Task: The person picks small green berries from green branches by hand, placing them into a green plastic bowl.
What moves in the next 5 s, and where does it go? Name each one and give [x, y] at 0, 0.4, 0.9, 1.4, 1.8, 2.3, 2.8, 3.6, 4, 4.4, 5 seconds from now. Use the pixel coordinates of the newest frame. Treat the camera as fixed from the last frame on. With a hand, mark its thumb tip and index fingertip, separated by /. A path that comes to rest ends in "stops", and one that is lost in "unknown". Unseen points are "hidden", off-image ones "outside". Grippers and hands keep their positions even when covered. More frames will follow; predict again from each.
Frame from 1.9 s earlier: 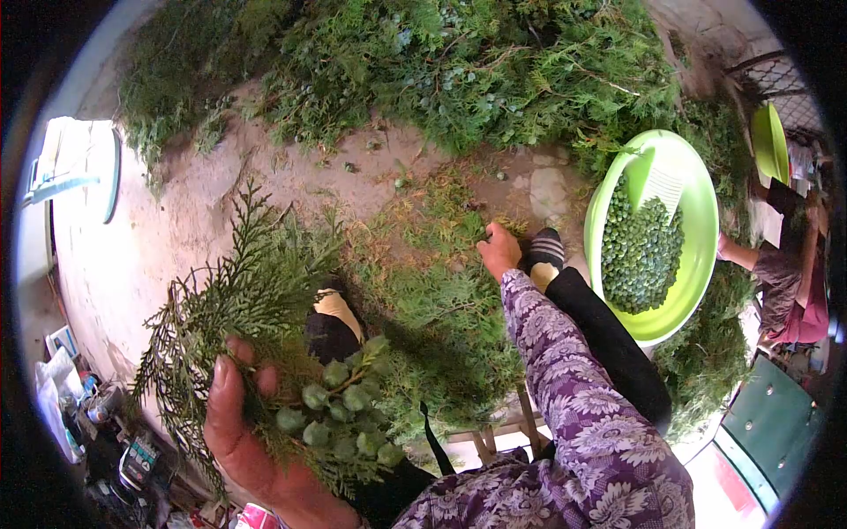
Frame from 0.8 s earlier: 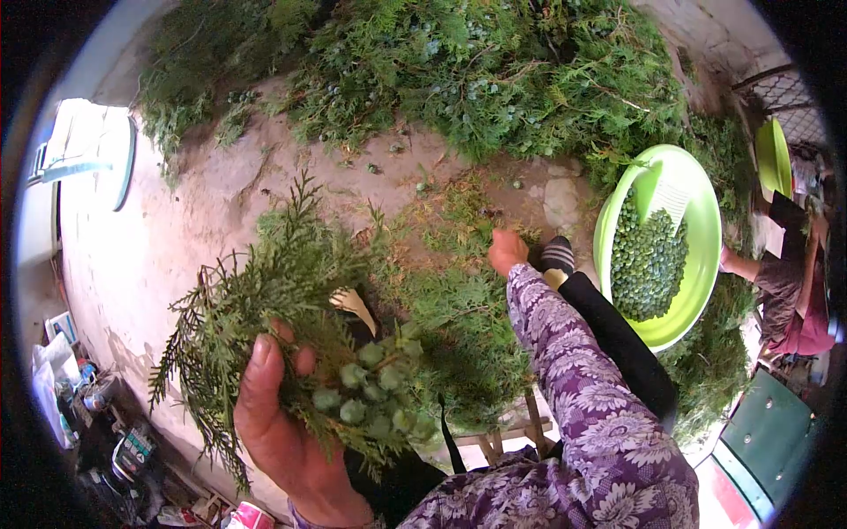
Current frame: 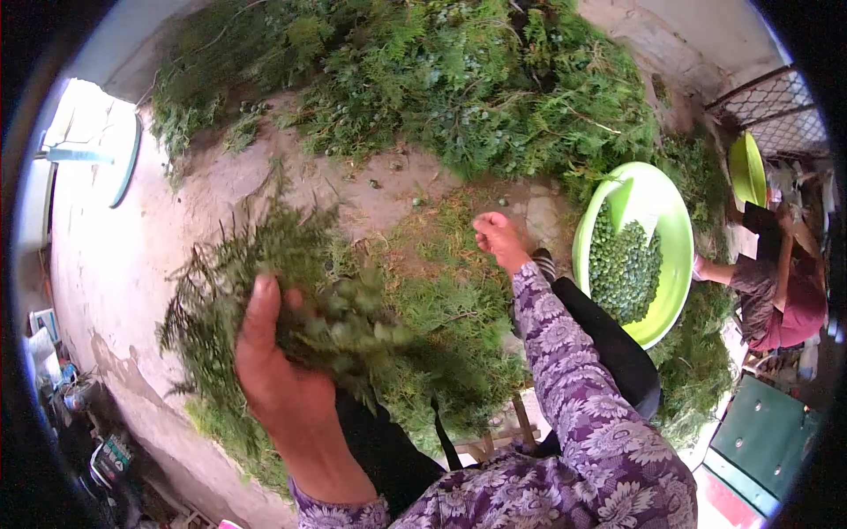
green cypress branch with berries: [291, 311] [315, 351] [373, 354] [382, 346] [386, 347] [378, 342] [375, 335] hidden hidden [340, 322] [401, 249]
small green berry: [503, 202] [503, 202] [503, 202] [479, 203] hidden hidden hidden hidden hidden hidden hidden
left hand: [259, 284]/[273, 275] [336, 389]/[310, 364] [338, 352]/[323, 336] [326, 334]/[317, 323] [314, 328]/[310, 319] [303, 317]/[304, 310] [300, 308]/[304, 304] [287, 309]/[295, 304] [285, 295]/[294, 290] [293, 283]/[305, 275] [373, 204]/[385, 196]
right hand: [476, 220]/[477, 223] [414, 202]/[419, 196] [496, 200]/[496, 205] [482, 196]/[482, 195] [390, 164]/[397, 160] [406, 157]/[408, 157] [402, 154]/[399, 154] [362, 173]/[361, 174] [348, 178]/[349, 173] [425, 181]/[430, 180] [673, 257]/[673, 253]

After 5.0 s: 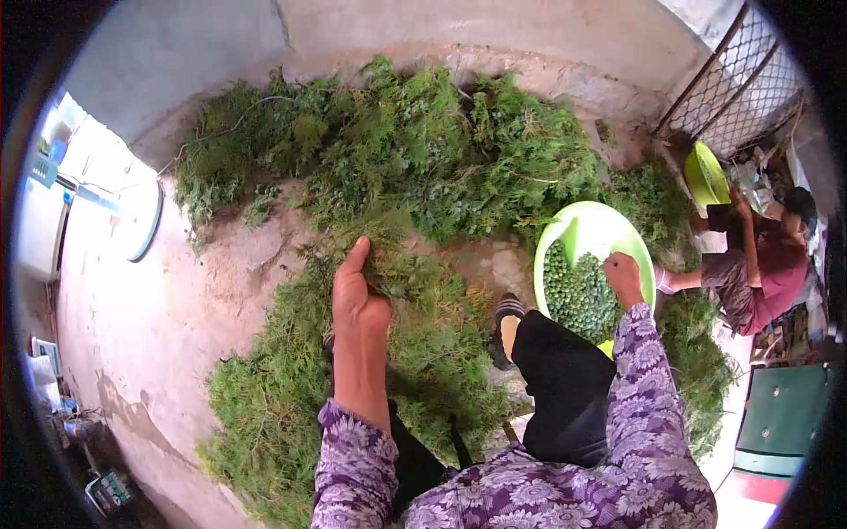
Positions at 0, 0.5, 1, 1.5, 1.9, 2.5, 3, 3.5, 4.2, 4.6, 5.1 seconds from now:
green cypress branch with berries: [377, 262] [389, 250] [401, 235] [410, 248] [395, 248] [396, 241] [394, 241] [399, 242] [407, 235] stops
left hand: [362, 237]/[368, 235] [369, 227]/[375, 224] [410, 222]/[420, 218] [437, 249]/[432, 232] [416, 229]/[416, 225] [408, 234]/[410, 230] [385, 237]/[387, 236] [391, 240]/[397, 236] [398, 232]/[404, 230] [384, 237]/[389, 235] [403, 234]/[412, 233]
right hand: [606, 264]/[607, 262] [447, 288]/[444, 274] [452, 261]/[456, 251] [470, 248]/[479, 234] [463, 266]/[470, 246] [461, 273]/[467, 258] [492, 249]/[489, 242] [467, 256]/[468, 231] [463, 289]/[472, 309] [464, 255]/[459, 249] [442, 270]/[453, 269]

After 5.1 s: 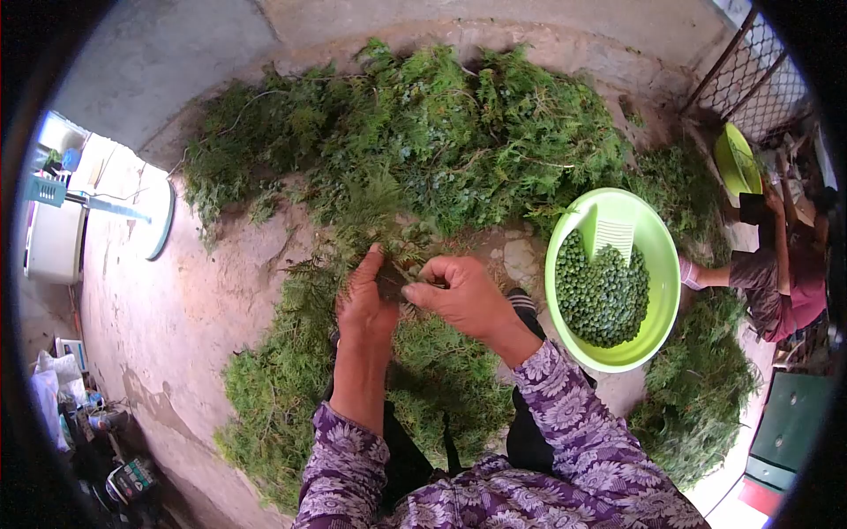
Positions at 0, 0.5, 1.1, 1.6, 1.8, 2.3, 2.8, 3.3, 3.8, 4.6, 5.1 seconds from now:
green cypress branch with berries: [377, 246] [368, 250] [360, 252] [367, 246] [363, 250] [383, 251] [381, 250] [354, 253] [363, 248] [376, 244] [371, 254]
left hand: [374, 246]/[386, 242] [353, 247]/[356, 245] [368, 248]/[379, 242] [353, 253]/[365, 251] [338, 250]/[351, 246] [369, 252]/[390, 246] [354, 249]/[370, 245] [340, 251]/[352, 246] [372, 244]/[390, 239] [356, 251]/[372, 256] [385, 255]/[389, 258]
right hand: [411, 290]/[427, 286] [438, 269]/[429, 270] [399, 282]/[416, 275] [421, 289]/[411, 289] [417, 307]/[407, 311] [399, 287]/[396, 279] [403, 323]/[402, 331] [478, 229]/[465, 235] [412, 281]/[422, 267] [418, 289]/[415, 289] [419, 284]/[419, 262]

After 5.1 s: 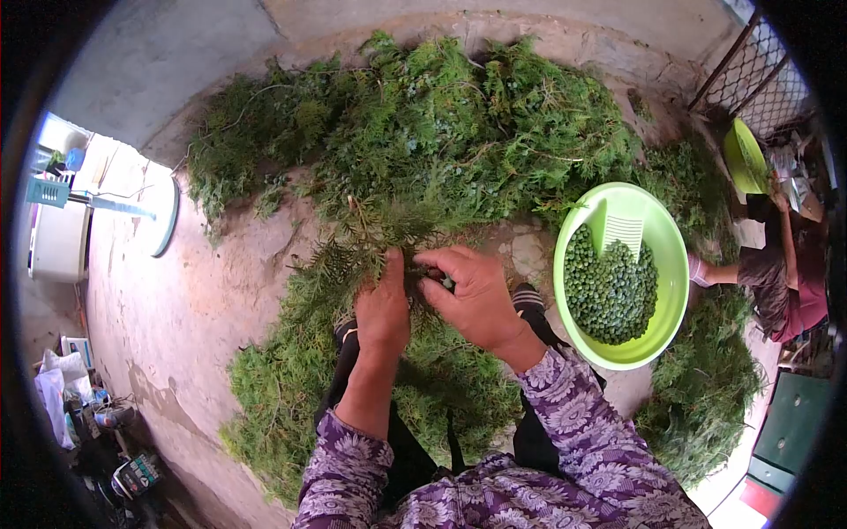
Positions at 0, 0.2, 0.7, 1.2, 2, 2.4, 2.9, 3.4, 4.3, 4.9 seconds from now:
green cypress branch with berries: [376, 251] [378, 248] [381, 246] [375, 245] [377, 250] [399, 253] [408, 247] [414, 263] [401, 260] [388, 253]
left hand: [390, 252]/[394, 254] [400, 254]/[401, 254] [406, 254]/[408, 254] [369, 243]/[379, 252] [370, 249]/[376, 253] [395, 250]/[405, 252] [417, 253]/[425, 249] [394, 251]/[416, 251] [437, 291]/[417, 278] [441, 285]/[431, 271]
right hand: [424, 283]/[424, 259] [429, 283]/[431, 261] [428, 283]/[441, 274] [482, 247]/[483, 240] [550, 229]/[558, 204] [449, 307]/[438, 257] [456, 290]/[454, 264] [460, 275]/[460, 270] [443, 314]/[439, 279] [445, 273]/[440, 265]

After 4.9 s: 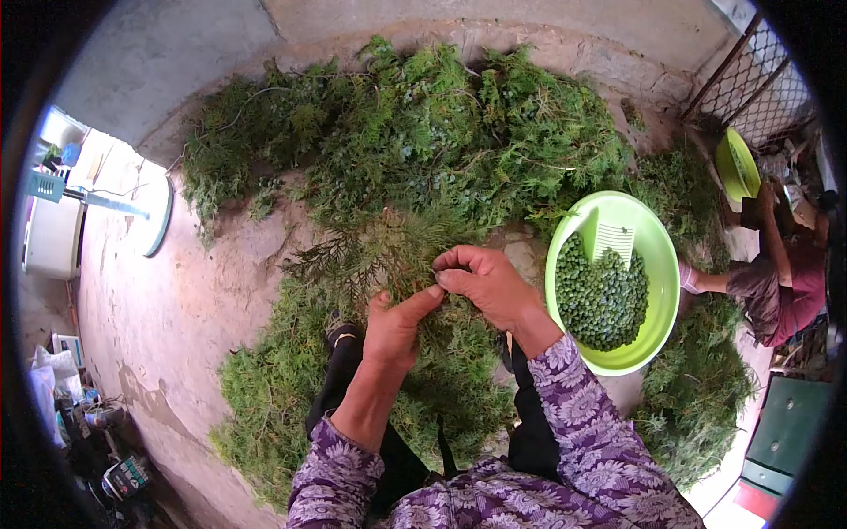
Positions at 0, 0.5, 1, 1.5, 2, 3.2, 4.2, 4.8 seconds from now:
green cypress branch with berries: [384, 258] [386, 253] [400, 241] [396, 243] [384, 246] [376, 245] [387, 258] [405, 267]
handful of green berries: [464, 283] [473, 279] [462, 283] [467, 289] [471, 282] hidden [473, 255] [462, 264]
left hand: [435, 291]/[426, 277] [428, 286]/[428, 280] [414, 281]/[419, 281] [419, 286]/[420, 280] [408, 282]/[407, 278] [393, 272]/[396, 278] [440, 282]/[431, 265] [424, 312]/[421, 287]
right hand: [440, 279]/[434, 271] [472, 248]/[462, 244] [470, 238]/[448, 261] [472, 268]/[459, 264] [476, 260]/[461, 257] [446, 288]/[441, 283] [484, 231]/[471, 232] [456, 245]/[449, 243]

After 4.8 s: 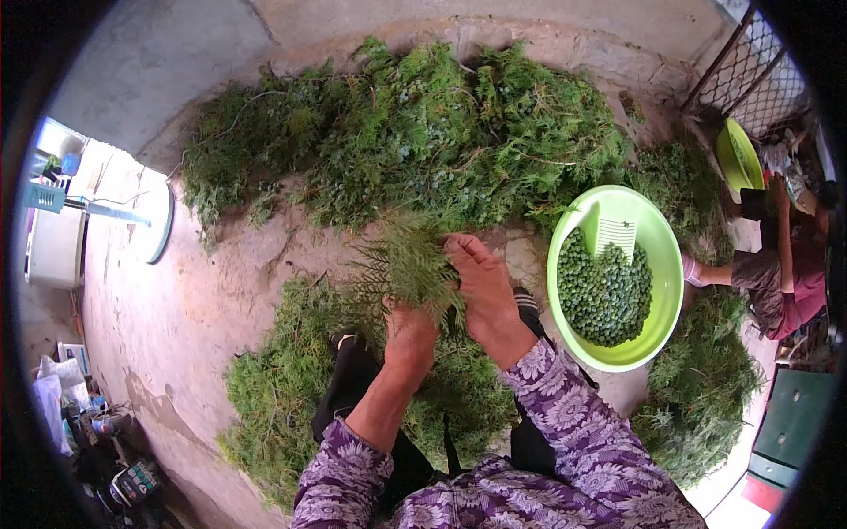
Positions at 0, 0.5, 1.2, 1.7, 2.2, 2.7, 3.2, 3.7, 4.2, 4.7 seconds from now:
green cypress branch with berries: [404, 268] [400, 263] [373, 266] [362, 266] [358, 262] [360, 265] [358, 262] [360, 257] [379, 252] [367, 252]
handful of green berries: [459, 264] [450, 271] [454, 267] [447, 282] [452, 279] [447, 281] [488, 262] [480, 271] [472, 280] [464, 290]
left hand: [424, 313]/[419, 288] [441, 296]/[437, 277] [418, 280]/[419, 273] [403, 279]/[399, 271] [401, 266]/[404, 264] [415, 277]/[409, 261] [394, 270]/[400, 268] [384, 265]/[391, 268] [399, 277]/[403, 276] [365, 271]/[372, 265]
right hand: [452, 245]/[445, 243] [449, 249]/[441, 245] [429, 275]/[432, 258] [446, 268]/[441, 272] [474, 232]/[433, 260] [464, 238]/[432, 266] [487, 240]/[482, 240] [436, 267]/[440, 272] [443, 297]/[446, 299] [461, 274]/[446, 267]

